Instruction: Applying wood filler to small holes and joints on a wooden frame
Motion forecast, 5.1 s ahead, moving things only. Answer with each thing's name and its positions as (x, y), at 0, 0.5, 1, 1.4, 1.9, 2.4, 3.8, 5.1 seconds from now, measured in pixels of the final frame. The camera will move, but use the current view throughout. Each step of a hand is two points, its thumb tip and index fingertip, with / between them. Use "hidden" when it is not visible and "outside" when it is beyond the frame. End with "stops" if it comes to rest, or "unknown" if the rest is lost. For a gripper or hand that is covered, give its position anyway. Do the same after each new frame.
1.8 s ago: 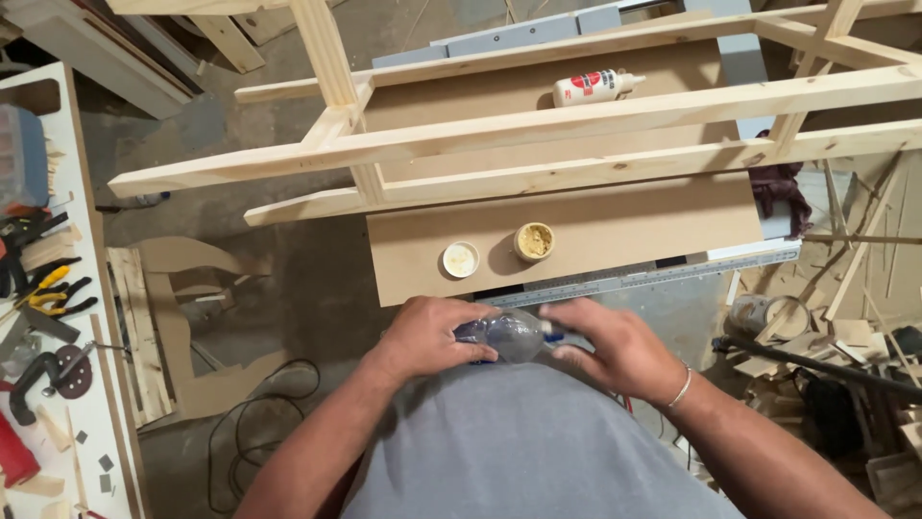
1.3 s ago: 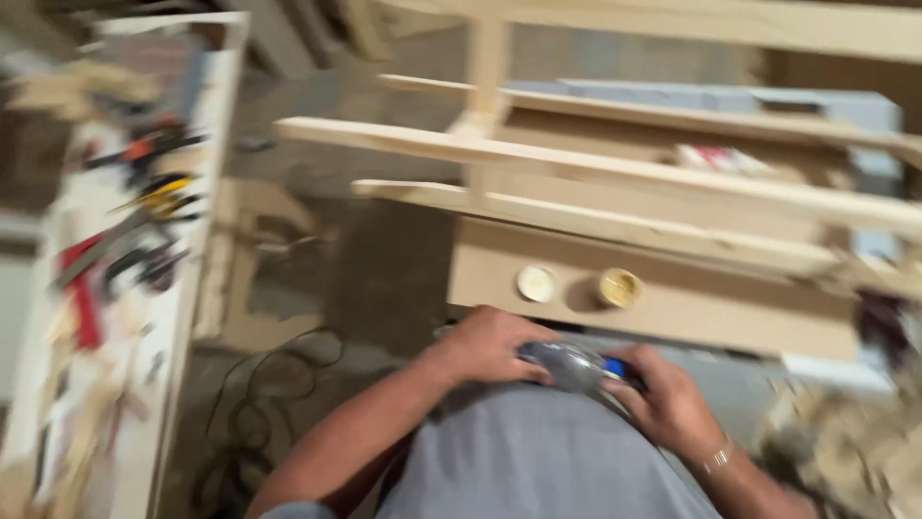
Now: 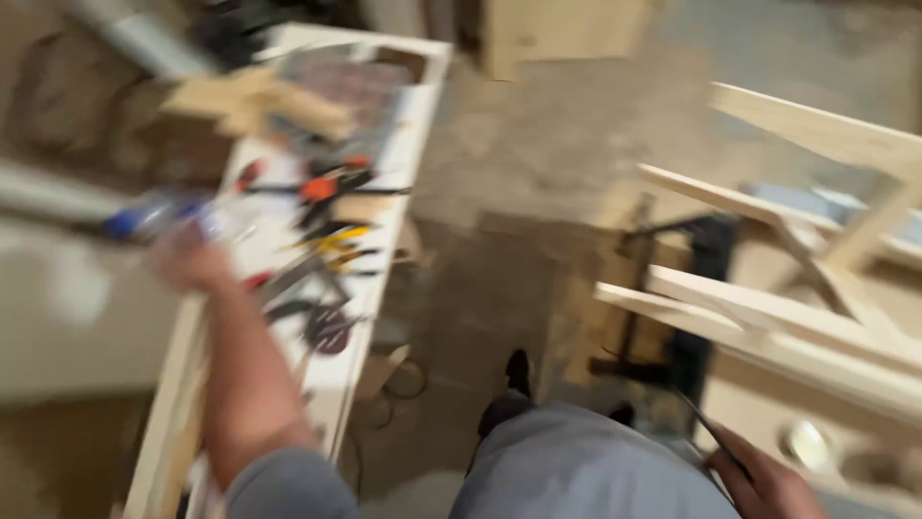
clear plastic bottle with blue cap: (176, 221) (289, 178) (374, 146) (374, 146) (374, 146) (374, 146) (374, 146) hidden
small knife with green handle: (715, 437) (884, 461) (880, 318) (862, 274) (831, 299) (828, 307) outside hidden
right hand: (720, 458)/(711, 427) (881, 487)/(885, 476) (904, 350)/(886, 316) (873, 278)/(853, 261) (853, 304)/(841, 293) (855, 311)/(843, 310) outside outside

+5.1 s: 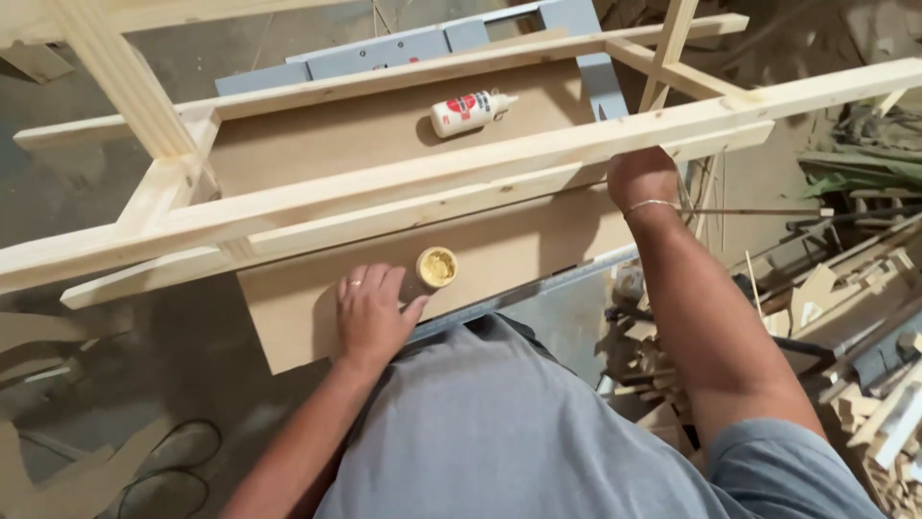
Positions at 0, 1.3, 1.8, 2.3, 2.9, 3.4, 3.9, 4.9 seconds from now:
small knife with green handle: hidden (492, 272) (506, 278) (465, 279) (441, 269) (449, 267) (459, 270) (476, 250)
small jar of yellow wood filler: (436, 267) (436, 267) (436, 267) (438, 269) (440, 266) (450, 265) (450, 265) (456, 269)
left hand: (422, 304)/(403, 274) (411, 296)/(406, 291) (410, 284)/(407, 283) (439, 296)/(438, 259) (442, 293)/(425, 262) (453, 287)/(427, 267) (453, 290)/(433, 267) (472, 286)/(449, 250)
right hand: (623, 152)/(623, 163) (522, 290)/(505, 279) (530, 301)/(518, 284) (496, 292)/(492, 294) (465, 271)/(472, 291) (470, 257)/(476, 267) (471, 281)/(471, 257) (457, 243)/(465, 258)

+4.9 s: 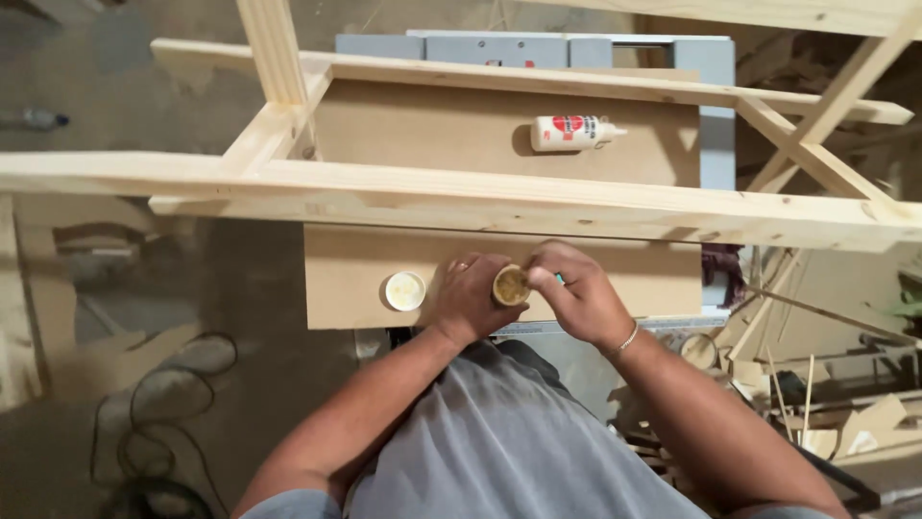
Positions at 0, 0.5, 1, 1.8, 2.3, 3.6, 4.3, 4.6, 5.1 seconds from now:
small knife with green handle: (542, 278) (521, 312) (459, 366) (464, 404) (457, 396) (454, 365) (431, 374) hidden hidden
small jar of yellow wood filler: (510, 285) (510, 305) (485, 334) (484, 359) (487, 356) (479, 339) (476, 334) (470, 338) (462, 334)
left hand: (521, 307)/(510, 265) (519, 338)/(520, 288) (486, 376)/(496, 326) (479, 402)/(492, 351) (484, 395)/(495, 344) (479, 368)/(476, 326) (479, 366)/(480, 319) (474, 372)/(475, 326) (463, 377)/(461, 335)
right hand: (525, 267)/(528, 282) (578, 281)/(557, 333) (523, 339)/(497, 379) (518, 366)/(499, 409) (535, 370)/(501, 403) (525, 345)/(493, 382) (498, 353)/(471, 386) (481, 358)/(458, 389) (474, 363)/(462, 410)

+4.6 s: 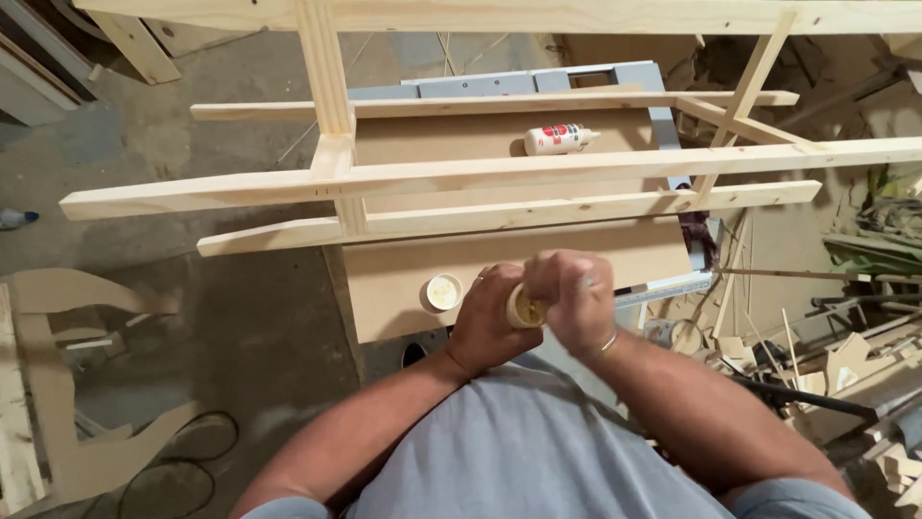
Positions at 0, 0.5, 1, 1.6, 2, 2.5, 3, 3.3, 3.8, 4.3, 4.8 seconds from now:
left hand: (541, 326)/(535, 285) (535, 330)/(527, 294) (546, 332)/(538, 299) (548, 333)/(535, 290) (551, 339)/(541, 309) (552, 344)/(541, 310) (545, 335)/(533, 290) (547, 339)/(540, 296) (546, 329)/(529, 281) (547, 327)/(530, 282) (552, 333)/(542, 293)
right hand: (589, 255)/(557, 309) (580, 267)/(563, 326) (604, 267)/(571, 317) (619, 265)/(583, 312) (612, 274)/(578, 320) (596, 297)/(580, 340) (641, 295)/(599, 336) (622, 279)/(587, 326) (601, 279)/(589, 328) (607, 266)/(595, 328) (550, 273)/(578, 325)

